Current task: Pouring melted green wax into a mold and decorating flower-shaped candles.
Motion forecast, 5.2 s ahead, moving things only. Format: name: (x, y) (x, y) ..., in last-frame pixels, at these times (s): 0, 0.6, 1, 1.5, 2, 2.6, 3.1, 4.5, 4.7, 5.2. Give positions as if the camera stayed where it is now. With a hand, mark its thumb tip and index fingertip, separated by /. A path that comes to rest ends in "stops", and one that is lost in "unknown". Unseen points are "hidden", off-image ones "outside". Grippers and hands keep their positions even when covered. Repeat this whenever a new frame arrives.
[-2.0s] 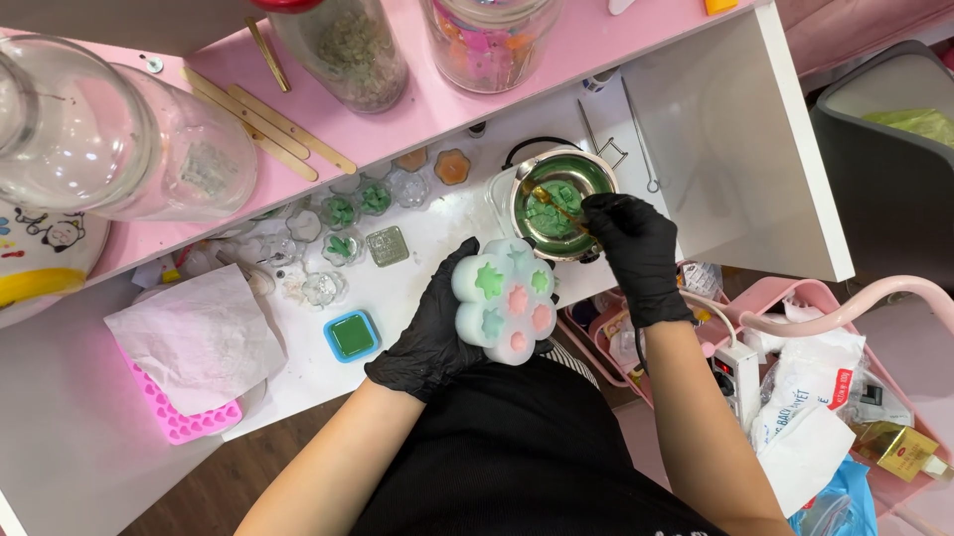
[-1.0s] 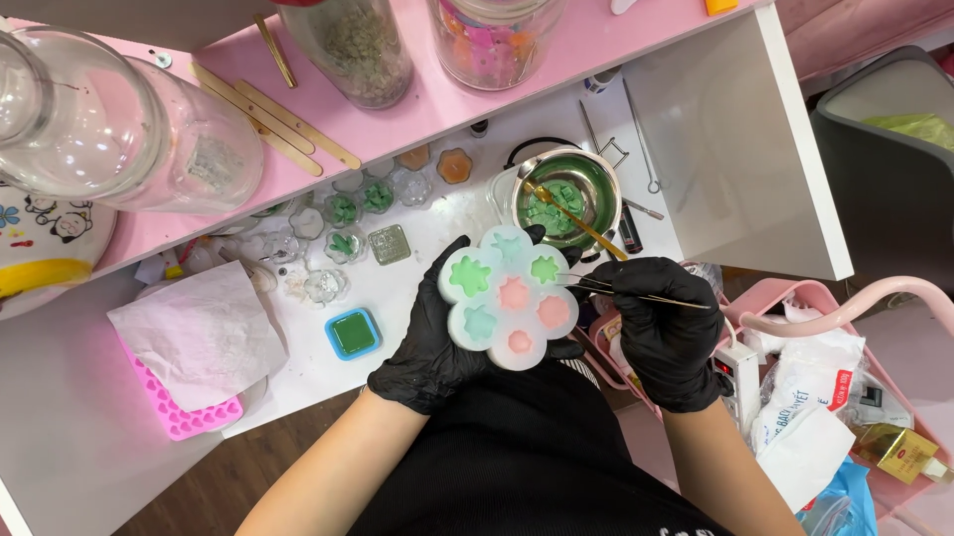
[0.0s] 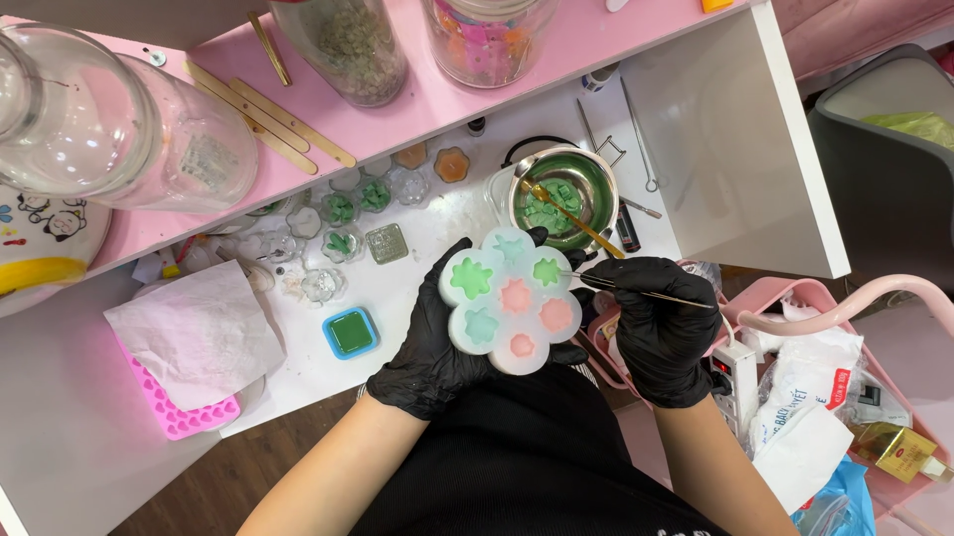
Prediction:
flower-shaped silicone mold: (511, 299) (510, 303) (520, 305) (522, 304) (517, 303) (519, 304) (518, 306) (526, 317) (523, 316) (450, 329)
metal tweezers: (637, 290) (633, 291) (612, 302) (613, 293) (613, 288) (608, 295) (602, 295) (694, 259) (692, 278) (598, 316)
left hand: (454, 254)/(486, 248) (454, 253)/(491, 249) (433, 243)/(463, 239) (437, 232)/(465, 227) (471, 237)/(513, 230) (473, 258)/(522, 247) (478, 258)/(533, 259) (452, 257)/(503, 266) (451, 254)/(498, 270) (366, 289)/(420, 282)
right hand: (613, 287)/(613, 275) (611, 286)/(608, 273) (588, 293)/(595, 279) (595, 290)/(593, 271) (599, 288)/(599, 266) (586, 290)/(588, 272) (583, 287)/(586, 273) (682, 267)/(693, 255) (671, 279)/(682, 272) (551, 320)/(549, 294)

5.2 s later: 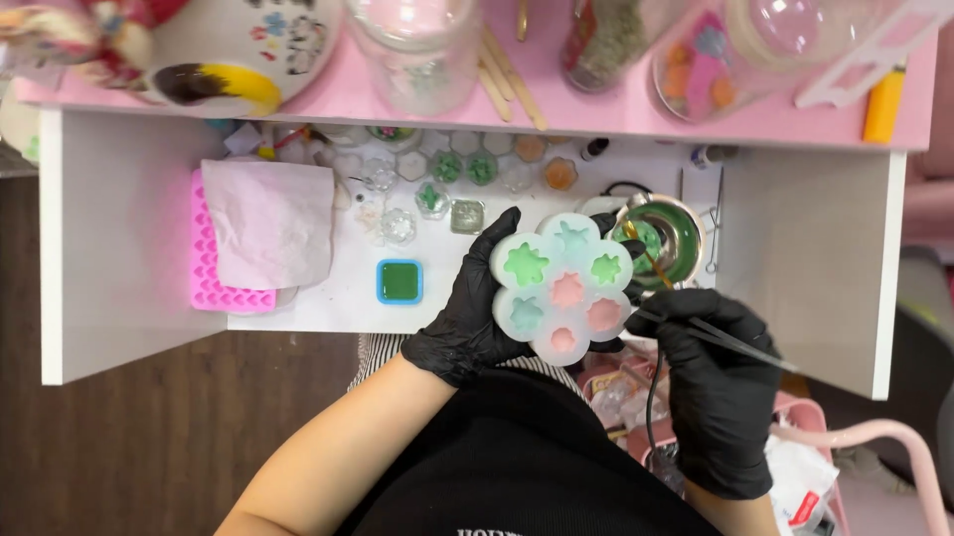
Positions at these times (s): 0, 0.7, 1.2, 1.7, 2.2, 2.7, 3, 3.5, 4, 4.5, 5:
flower-shaped silicone mold: (563, 289) (72, 411) outside outside outside outside outside outside outside outside outside
metal tweezers: (715, 337) (320, 383) (77, 436) outside outside outside outside outside (53, 181) (80, 196) (104, 209)
rectangular six-cavity silicone mold: hidden (83, 143) (83, 143) (83, 143) (83, 143) (83, 143) (83, 143) (83, 143) (83, 143) (83, 143) (44, 174)
left hand: (507, 217)/(559, 235) (143, 290)/(239, 271) outside outside outside outside outside outside (29, 113)/(42, 119) (32, 154)/(36, 153) (62, 189)/(63, 181)
right hand: (667, 322)/(672, 300) (288, 372)/(281, 353) (57, 429)/(59, 403) outside outside outside outside outside (58, 167)/(62, 182) (95, 213)/(106, 214) (90, 201)/(101, 211)

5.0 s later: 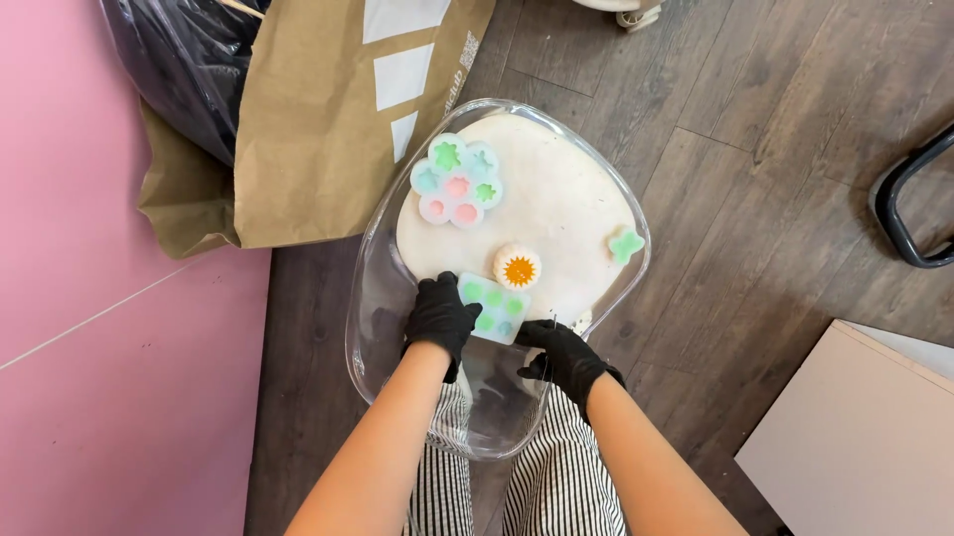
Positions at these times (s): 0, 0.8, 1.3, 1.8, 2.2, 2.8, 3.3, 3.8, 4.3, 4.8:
metal tweezers: (555, 339) (591, 380) (605, 392) (597, 365) (583, 337) hidden hidden outside outside outside
rectangular six-cavity silicone mold: (492, 308) (540, 351) (567, 383) (537, 347) (537, 324) (295, 159) stops
left hand: (479, 309)/(451, 282) (504, 339)/(516, 321) (514, 350)/(532, 331) (477, 320)/(479, 301) (460, 324)/(463, 312) (400, 475)/(413, 456) outside/(468, 532) outside unknown
right hand: (527, 326)/(518, 328) (578, 363)/(561, 346) (596, 376)/(567, 346) (569, 350)/(554, 341) (559, 330)/(556, 324) (591, 455)/(572, 441) outside outside outside outside

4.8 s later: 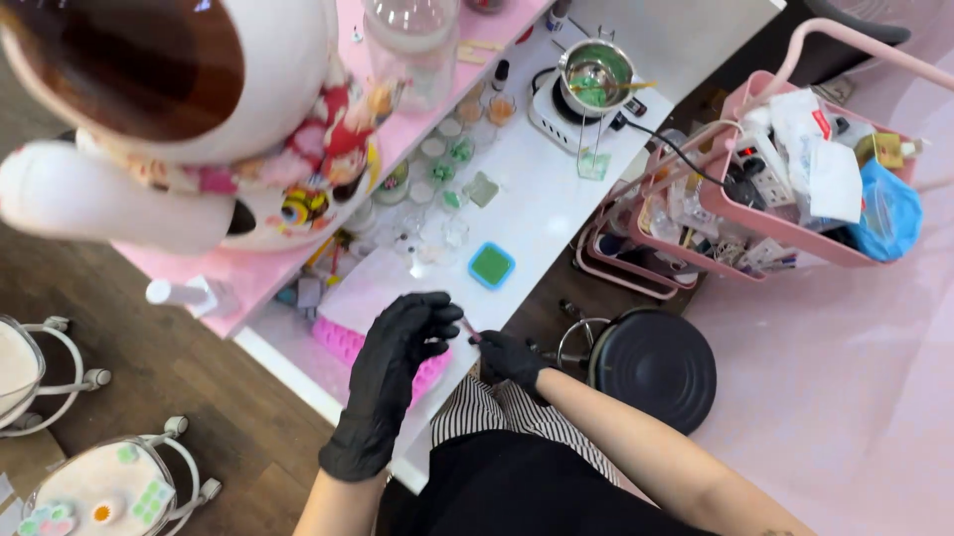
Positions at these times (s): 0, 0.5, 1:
left hand: (420, 310)/(443, 300) (433, 231)/(448, 226) (586, 162)/(547, 144)
right hand: (481, 345)/(474, 344) (592, 205)/(582, 213) (612, 94)/(612, 99)

